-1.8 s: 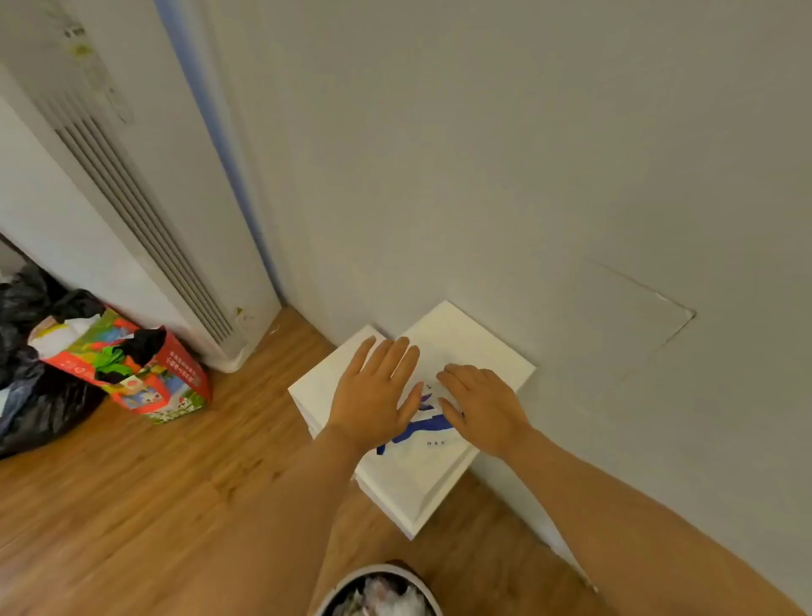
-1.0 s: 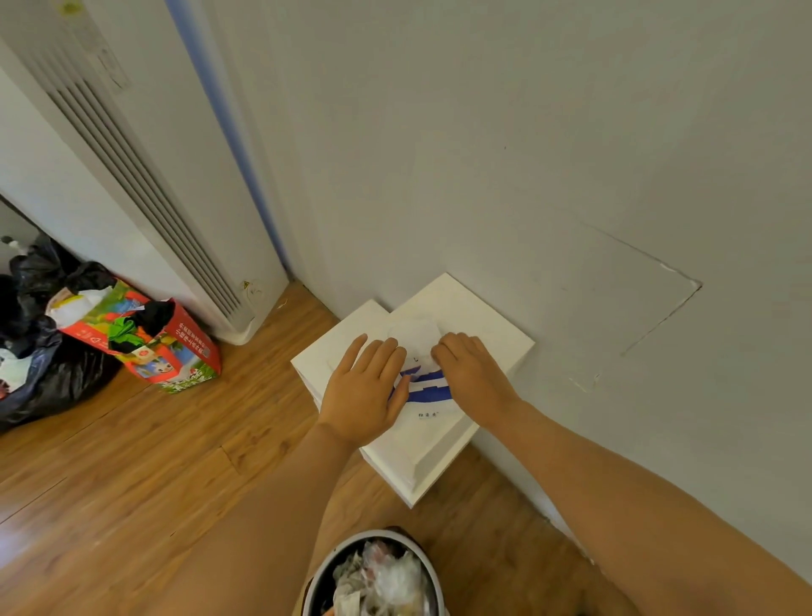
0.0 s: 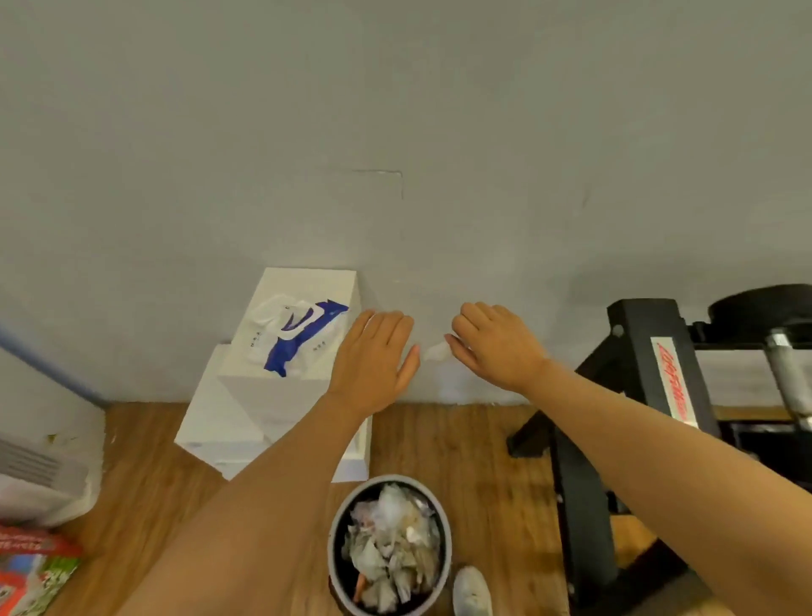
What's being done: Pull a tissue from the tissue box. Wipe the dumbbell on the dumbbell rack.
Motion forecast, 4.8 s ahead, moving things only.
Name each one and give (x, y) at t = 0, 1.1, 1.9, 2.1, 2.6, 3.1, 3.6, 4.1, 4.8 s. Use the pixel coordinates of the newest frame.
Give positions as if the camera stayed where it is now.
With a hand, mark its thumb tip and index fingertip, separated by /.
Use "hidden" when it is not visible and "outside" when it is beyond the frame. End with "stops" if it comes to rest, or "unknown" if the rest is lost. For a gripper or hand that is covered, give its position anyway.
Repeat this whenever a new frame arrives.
white tissue: (439, 351) outside (784, 290) (780, 297) (773, 299) (770, 301) (783, 282) (800, 298) (809, 302)
left hand: (416, 344)/(404, 325) (800, 435)/(785, 398) (754, 330)/(733, 308) (770, 334)/(749, 302) (771, 342)/(754, 305) (773, 338)/(745, 310) (784, 333)/(758, 303) (782, 331)/(762, 301) (784, 335)/(772, 301)
right hand: (449, 332)/(466, 335) outside (806, 308)/(807, 302) (805, 318)/(805, 307) (793, 319)/(775, 290) (778, 344)/(764, 307) (792, 303)/(782, 276) (811, 323)/(797, 293) outside/(807, 296)

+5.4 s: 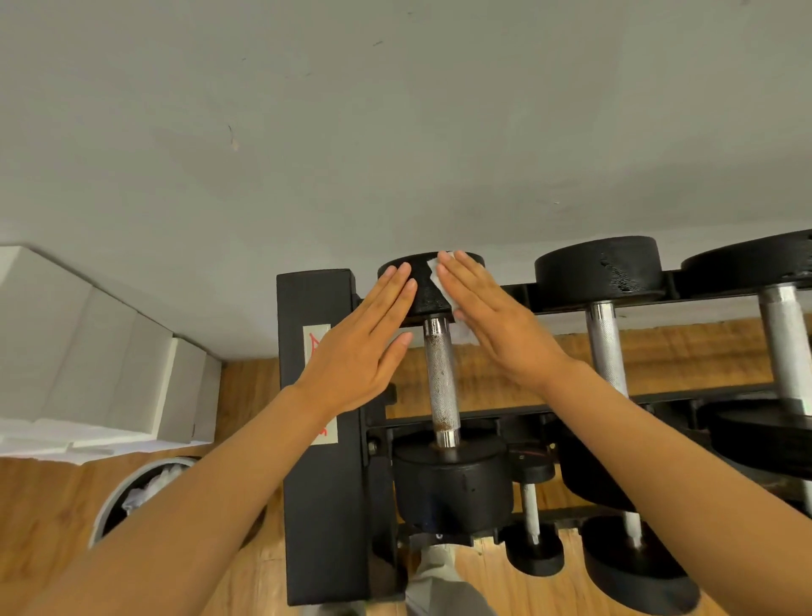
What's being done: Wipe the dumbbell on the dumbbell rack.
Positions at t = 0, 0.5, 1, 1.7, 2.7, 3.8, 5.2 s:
white tissue: (440, 279) (417, 342) (421, 364) (425, 426) (420, 387) (446, 376) (451, 340)
left hand: (406, 327)/(405, 276) (403, 336)/(402, 285) (400, 335)/(402, 284) (398, 333)/(402, 285) (405, 337)/(399, 284) (407, 336)/(397, 285) (416, 299)/(454, 276)
right hand: (461, 310)/(445, 263) (451, 372)/(422, 343) (458, 383)/(422, 372) (465, 426)/(428, 431) (464, 392)/(424, 374) (475, 357)/(425, 354) (400, 355)/(467, 343)

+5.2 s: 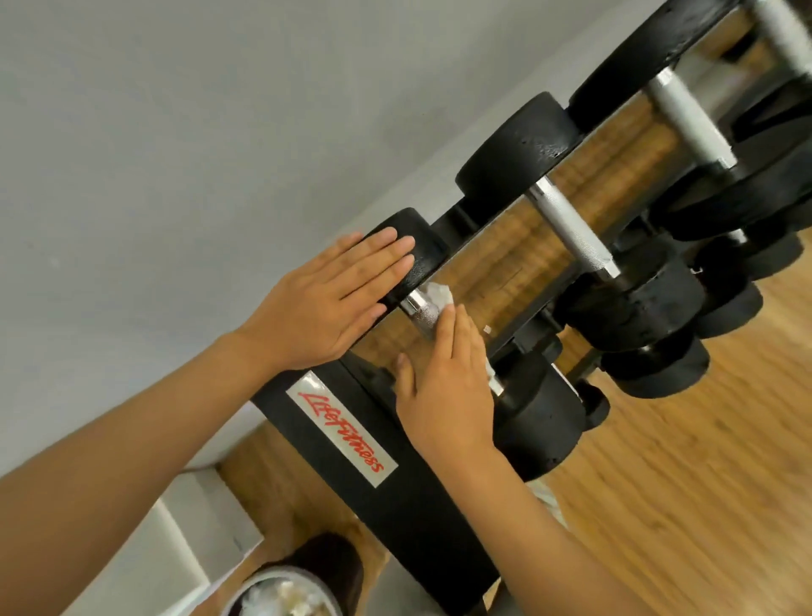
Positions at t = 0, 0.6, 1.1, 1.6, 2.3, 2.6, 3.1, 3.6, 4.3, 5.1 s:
white tissue: (436, 302) (440, 309) (469, 331) (478, 338) (455, 311) (482, 346) (465, 325) (509, 409) (528, 422) (522, 435)
left hand: (385, 289)/(404, 243) (387, 290)/(409, 247) (387, 289)/(408, 246) (387, 288)/(408, 246) (386, 289)/(408, 245) (386, 287)/(406, 244) (396, 316)/(395, 257) (405, 322)/(392, 256) (411, 322)/(393, 257) (419, 321)/(391, 257)
right hand: (401, 349)/(452, 295) (396, 376)/(444, 317) (408, 367)/(463, 325) (399, 373)/(461, 322) (375, 343)/(431, 289) (408, 381)/(469, 326) (464, 384)/(454, 333) (541, 457)/(515, 418) (520, 487)/(519, 424) (520, 510)/(502, 442)

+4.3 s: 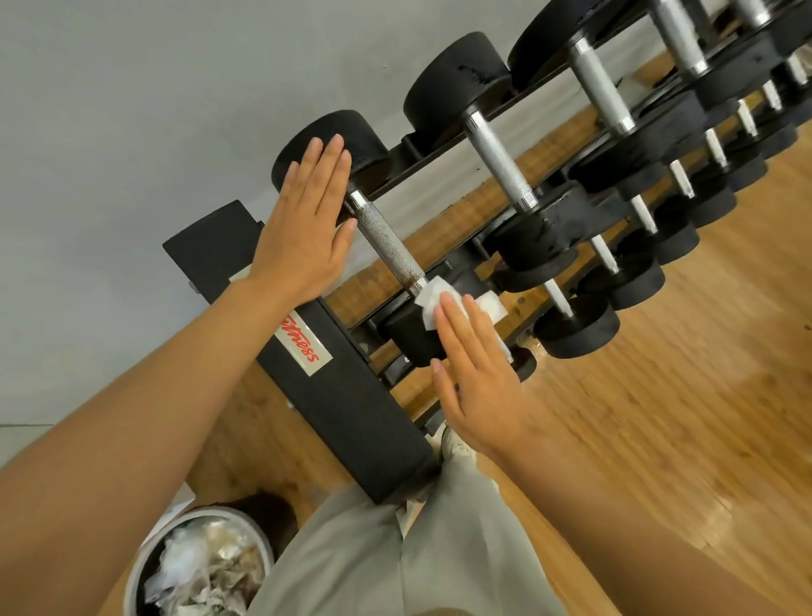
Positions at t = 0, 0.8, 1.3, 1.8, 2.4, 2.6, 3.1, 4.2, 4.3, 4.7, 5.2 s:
white tissue: (447, 300) (442, 315) (445, 325) (457, 290) (449, 291) (446, 297) (468, 267) (551, 229) (553, 222) (562, 196) (548, 201)
left hand: (352, 210)/(338, 145) (359, 209)/(337, 146) (359, 207)/(337, 147) (357, 208)/(337, 147) (360, 207)/(337, 149) (363, 210)/(339, 148) (390, 214)/(370, 183) (488, 282)/(462, 264) (489, 283)/(462, 265) (487, 283)/(463, 264) (481, 280)/(462, 262)
right hand: (436, 354)/(439, 303) (435, 376)/(425, 324) (455, 379)/(437, 335) (454, 347)/(450, 298) (445, 352)/(440, 301) (461, 340)/(443, 304) (454, 254)/(464, 253) (559, 237)/(542, 198) (539, 241)/(521, 202) (535, 245)/(533, 187) (533, 258)/(524, 201)

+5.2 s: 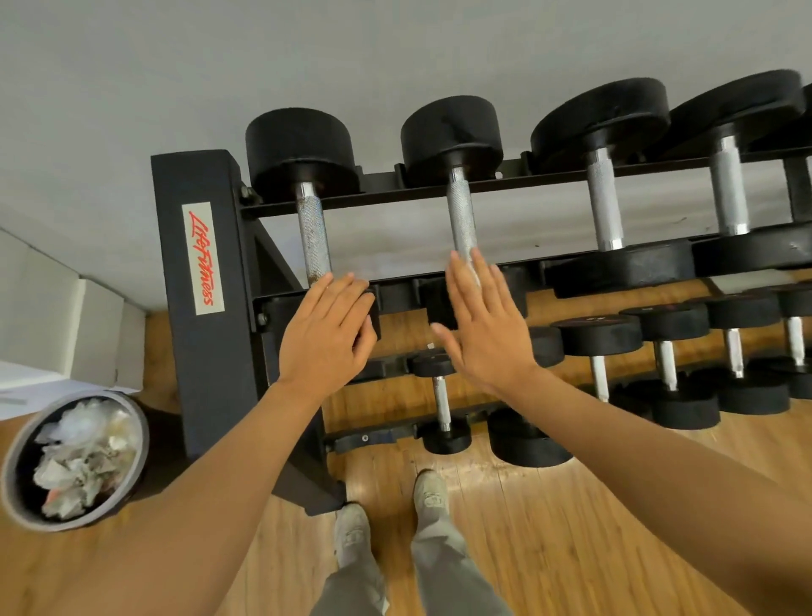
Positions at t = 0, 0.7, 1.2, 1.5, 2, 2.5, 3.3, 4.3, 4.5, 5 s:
white tissue: (473, 273) (475, 293) (501, 287) (453, 287) (495, 269) (489, 285) (449, 231) hidden hidden hidden
left hand: (365, 308)/(365, 287) (363, 309)/(363, 287) (362, 310)/(364, 287) (361, 310)/(363, 287) (361, 310)/(361, 287) (363, 308)/(364, 288) (359, 295)/(349, 272) (355, 291)/(349, 278) stops
right hand: (433, 318)/(454, 263) (465, 333)/(454, 290) (483, 329)/(477, 282) (445, 329)/(439, 285) (505, 307)/(474, 267) (504, 299)/(493, 275) (475, 238)/(449, 232) (475, 257)/(448, 254) (470, 230)/(442, 226) (463, 214)/(435, 189)

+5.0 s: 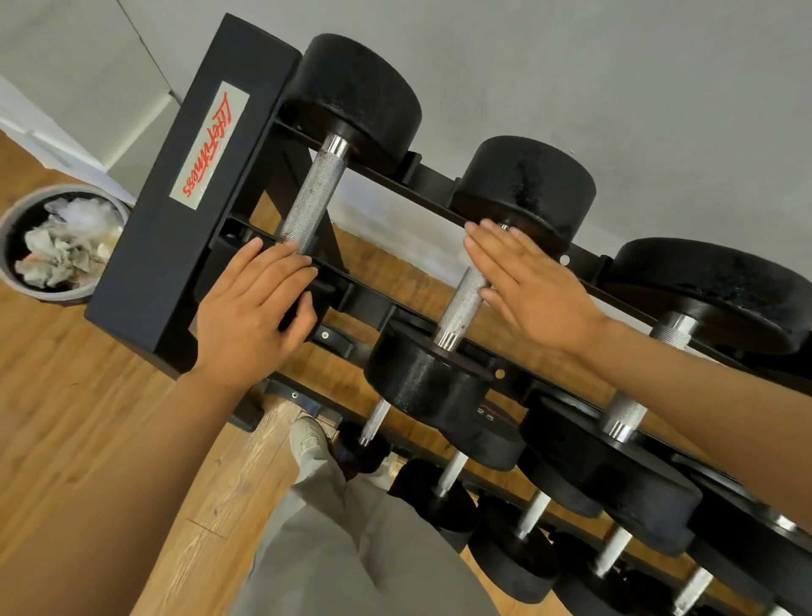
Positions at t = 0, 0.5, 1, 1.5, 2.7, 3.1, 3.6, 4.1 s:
white tissue: hidden hidden (445, 327) (444, 323) (501, 257) (493, 279) (487, 297) (478, 315)
left hand: (304, 282)/(311, 265) (303, 281)/(309, 268) (302, 282)/(305, 267) (303, 280)/(306, 266) (475, 196)/(529, 175) (501, 191)/(558, 186) stops
right hand: (480, 280)/(471, 233) (486, 294)/(471, 254) (474, 348)/(445, 323) (475, 352)/(441, 327) (433, 250)/(514, 259) (430, 267)/(508, 289) (428, 261)/(498, 305) (446, 277)/(485, 333)

